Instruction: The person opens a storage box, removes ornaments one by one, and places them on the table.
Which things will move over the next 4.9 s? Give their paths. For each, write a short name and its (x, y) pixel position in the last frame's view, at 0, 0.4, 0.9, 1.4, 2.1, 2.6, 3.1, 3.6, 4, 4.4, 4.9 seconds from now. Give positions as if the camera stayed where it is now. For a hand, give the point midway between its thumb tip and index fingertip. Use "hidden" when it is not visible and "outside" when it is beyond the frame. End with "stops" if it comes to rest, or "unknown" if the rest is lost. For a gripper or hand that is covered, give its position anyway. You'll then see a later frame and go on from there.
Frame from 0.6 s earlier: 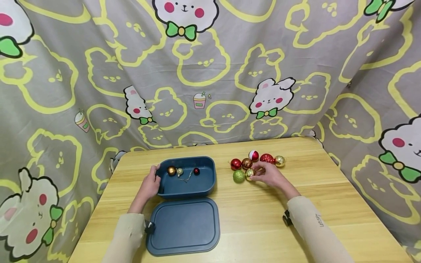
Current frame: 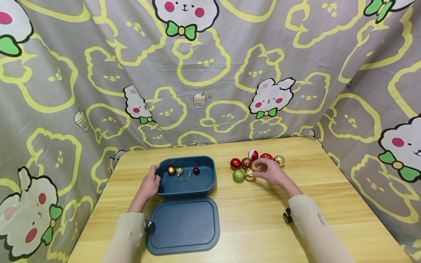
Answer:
small dark red ball ornament: (196, 171) (196, 171) (196, 171) (196, 171) (196, 171) (194, 173) (194, 175) (191, 172) (191, 170) (191, 167) (198, 163)
right hand: (253, 171) (249, 165) (228, 163) (204, 166) (191, 169) (191, 177) (190, 178) (188, 174) (188, 171) (189, 169) (196, 165)

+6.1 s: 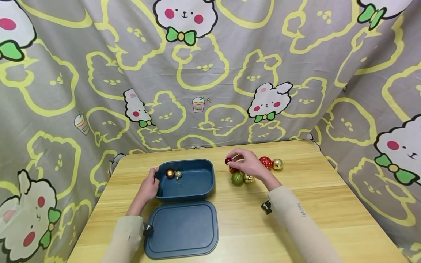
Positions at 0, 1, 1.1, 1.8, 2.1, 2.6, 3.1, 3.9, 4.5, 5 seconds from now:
small dark red ball ornament: (228, 161) (254, 161) (255, 162) (259, 170) (260, 174) (260, 177) stops
right hand: (227, 162) (254, 162) (255, 163) (259, 172) (261, 176) (260, 179) (259, 179) (259, 179) (262, 174) (249, 168)

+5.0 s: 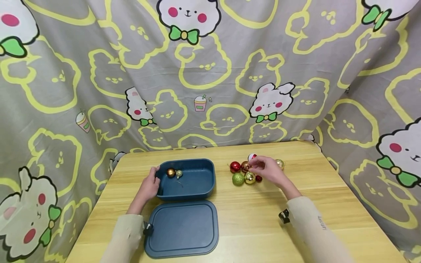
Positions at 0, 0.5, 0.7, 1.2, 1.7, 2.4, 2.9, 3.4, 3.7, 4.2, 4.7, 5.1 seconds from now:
small pale gold glitter ornament: (179, 173) (179, 173) (179, 173) (179, 173) (179, 173) (179, 174) (179, 180) (180, 179) (180, 177) (180, 172) (186, 167) (193, 163)
right hand: (250, 168) (226, 165) (214, 165) (189, 168) (183, 170) (176, 174) (176, 182) (178, 180) (178, 178) (179, 174) (184, 170) (192, 165)

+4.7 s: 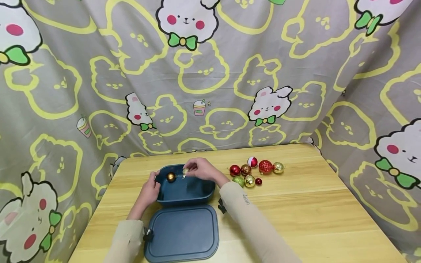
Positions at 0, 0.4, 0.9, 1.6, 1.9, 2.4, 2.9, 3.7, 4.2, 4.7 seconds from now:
small pale gold glitter ornament: (185, 171) (193, 167) (205, 164) (233, 160) (241, 160) (258, 165) (268, 173) (267, 180) stops
right hand: (184, 173) (191, 168) (204, 165) (232, 161) (242, 162) (258, 167) (269, 174) (268, 182) stops

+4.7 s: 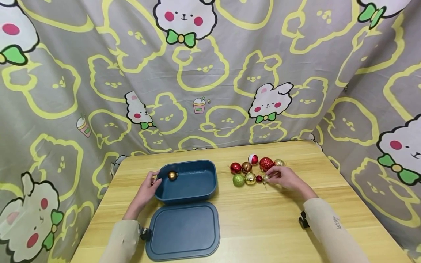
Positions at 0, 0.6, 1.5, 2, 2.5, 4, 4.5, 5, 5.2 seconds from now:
orange-gold ball ornament: (172, 175) (172, 175) (172, 175) (172, 175) (172, 175) (172, 185) (170, 183) (170, 180) (172, 178)
right hand: (268, 179) (259, 168) (200, 167) (178, 171) (172, 177) (170, 186) (168, 184) (169, 182) (172, 179)

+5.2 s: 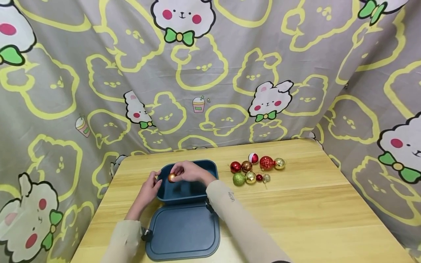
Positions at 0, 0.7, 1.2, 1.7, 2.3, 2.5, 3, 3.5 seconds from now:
orange-gold ball ornament: (172, 178) (186, 171) (203, 168) (220, 165) (262, 160) (268, 163) (274, 171) (275, 176)
right hand: (171, 179) (186, 172) (202, 169) (220, 166) (262, 161) (269, 164) (276, 173) (277, 177)

